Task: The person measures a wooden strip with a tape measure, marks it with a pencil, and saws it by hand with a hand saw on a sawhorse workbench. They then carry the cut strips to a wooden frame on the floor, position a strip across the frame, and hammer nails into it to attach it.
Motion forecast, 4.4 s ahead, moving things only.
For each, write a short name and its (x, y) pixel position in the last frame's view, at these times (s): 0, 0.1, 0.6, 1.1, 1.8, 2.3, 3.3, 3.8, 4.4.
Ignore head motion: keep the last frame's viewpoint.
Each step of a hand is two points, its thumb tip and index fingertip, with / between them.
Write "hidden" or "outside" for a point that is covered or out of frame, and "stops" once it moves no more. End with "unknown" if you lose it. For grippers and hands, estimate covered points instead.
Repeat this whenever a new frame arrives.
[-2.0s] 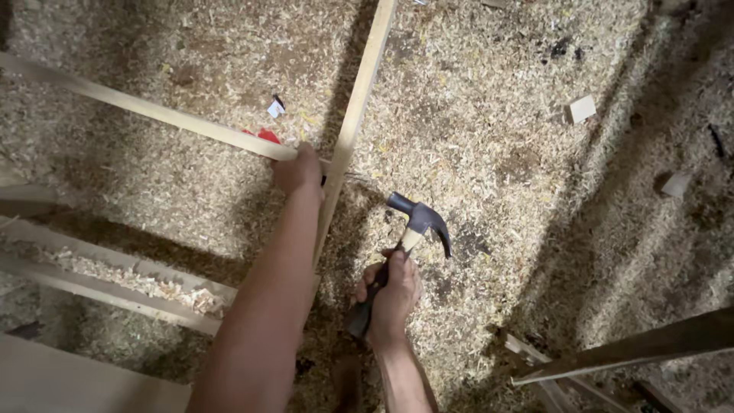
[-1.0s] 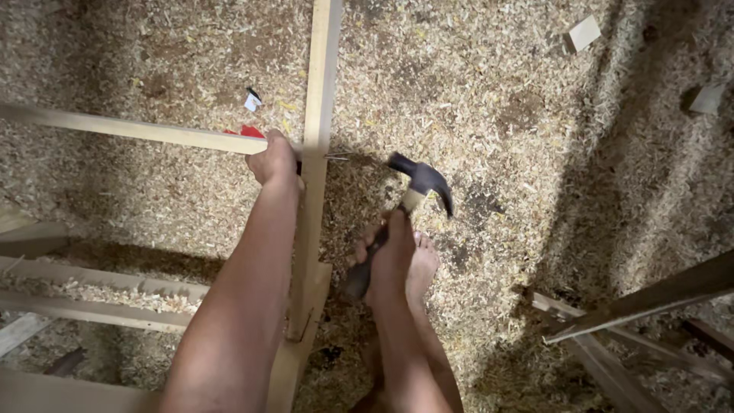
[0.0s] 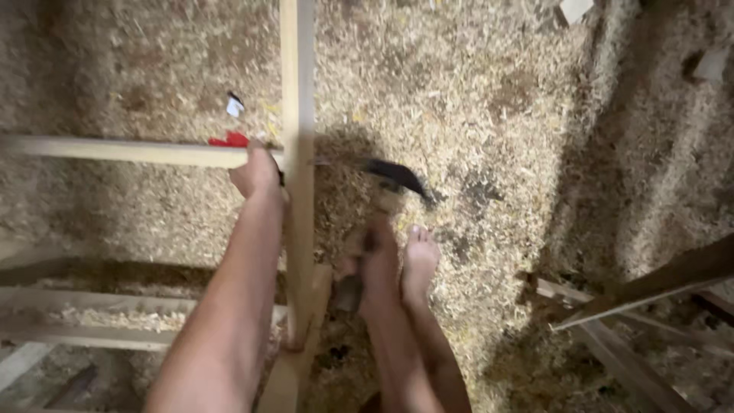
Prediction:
claw hammer: (381, 212) (446, 229) (391, 225) (404, 227) (337, 210) (362, 189) (395, 197) (440, 192) (402, 201)
short pale wooden strip: (143, 151) (137, 150) (149, 149) (190, 149) (208, 143) (206, 141) (195, 146) (177, 150) (173, 146)
left hand: (260, 145)/(254, 148) (258, 141)/(246, 145) (264, 133)/(251, 152) (275, 122)/(290, 135) (275, 127)/(275, 137) (276, 131)/(269, 139) (262, 131)/(260, 137) (296, 140)/(306, 150) (284, 135)/(284, 144)
right hand: (426, 222)/(403, 234) (418, 214)/(393, 228) (394, 235)/(382, 254) (402, 253)/(405, 251) (350, 232)/(353, 215) (357, 204)/(372, 206) (382, 213)/(389, 225) (441, 203)/(422, 213) (407, 209)/(391, 226)

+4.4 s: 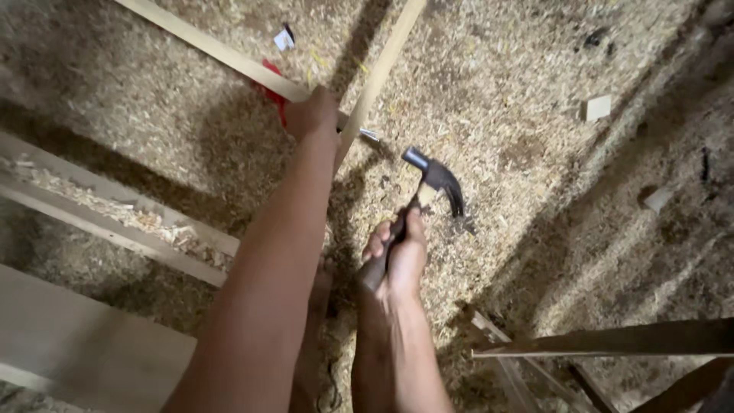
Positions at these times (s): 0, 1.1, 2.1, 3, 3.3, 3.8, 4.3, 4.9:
claw hammer: (419, 203) (564, 106) (711, 27) (603, 170) (653, 182) (537, 169) (444, 211) (346, 232)
short pale wooden strip: (218, 50) outside outside outside outside outside outside (155, 21)
left hand: (324, 94)/(316, 101) (486, 0)/outside outside (404, 18)/(423, 19) (407, 15)/(428, 16) (399, 9)/(422, 10) (384, 43)/(388, 36) (288, 150)/(320, 113)
right hand: (419, 211)/(399, 220) (548, 121)/(531, 133) (673, 12)/(678, 24) (557, 169)/(571, 177) (600, 168)/(612, 182) (523, 160)/(506, 166) (436, 208)/(423, 203) (340, 228)/(349, 220)

